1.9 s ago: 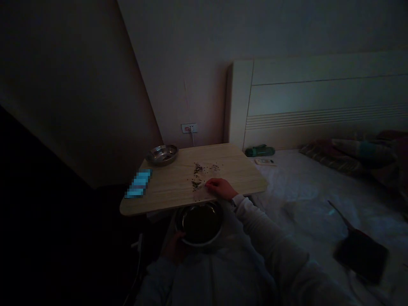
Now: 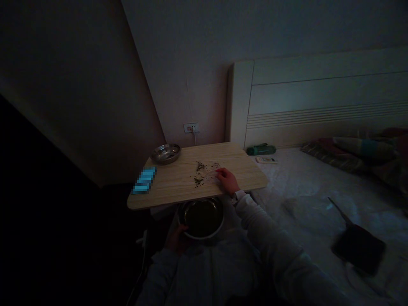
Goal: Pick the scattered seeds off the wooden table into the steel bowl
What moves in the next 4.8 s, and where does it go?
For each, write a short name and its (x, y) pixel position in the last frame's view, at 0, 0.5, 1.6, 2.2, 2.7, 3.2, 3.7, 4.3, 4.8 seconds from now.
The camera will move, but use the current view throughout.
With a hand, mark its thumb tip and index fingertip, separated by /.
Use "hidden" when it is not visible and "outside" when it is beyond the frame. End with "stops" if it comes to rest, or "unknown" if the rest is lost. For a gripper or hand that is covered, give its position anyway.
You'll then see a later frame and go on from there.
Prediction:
small clear plastic lid: (211, 175) (209, 178) (208, 180) (206, 183) (205, 185) (206, 182) (202, 188) (207, 184) (207, 182)
right hand: (217, 176)/(215, 173) (216, 176)/(214, 173) (215, 178)/(213, 175) (214, 180)/(210, 177) (212, 184)/(209, 180) (214, 180)/(211, 177) (209, 187)/(206, 185) (213, 183)/(210, 183) (213, 181)/(210, 182)

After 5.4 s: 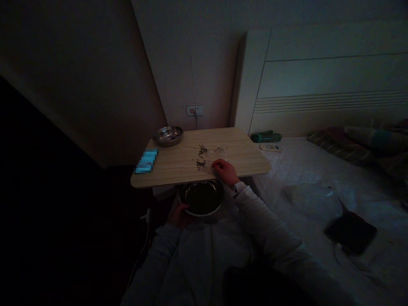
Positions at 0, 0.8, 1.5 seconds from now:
small clear plastic lid: (207, 169) (198, 171) (204, 166)
right hand: (215, 166)/(212, 167) (204, 170)/(203, 168) (210, 166)/(209, 164)

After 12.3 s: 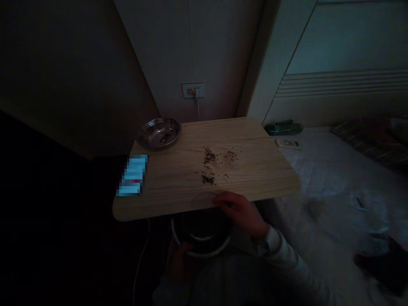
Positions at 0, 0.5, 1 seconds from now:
small clear plastic lid: (205, 201) (213, 187) (208, 173)
right hand: (218, 203)/(211, 204) (224, 194)/(220, 185) (219, 172)/(214, 167)

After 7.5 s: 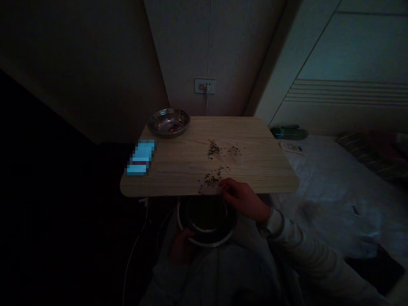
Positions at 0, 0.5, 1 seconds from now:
small clear plastic lid: (211, 190) (214, 180) (216, 176)
right hand: (223, 192)/(217, 188) (225, 184)/(220, 179) (227, 178)/(222, 174)

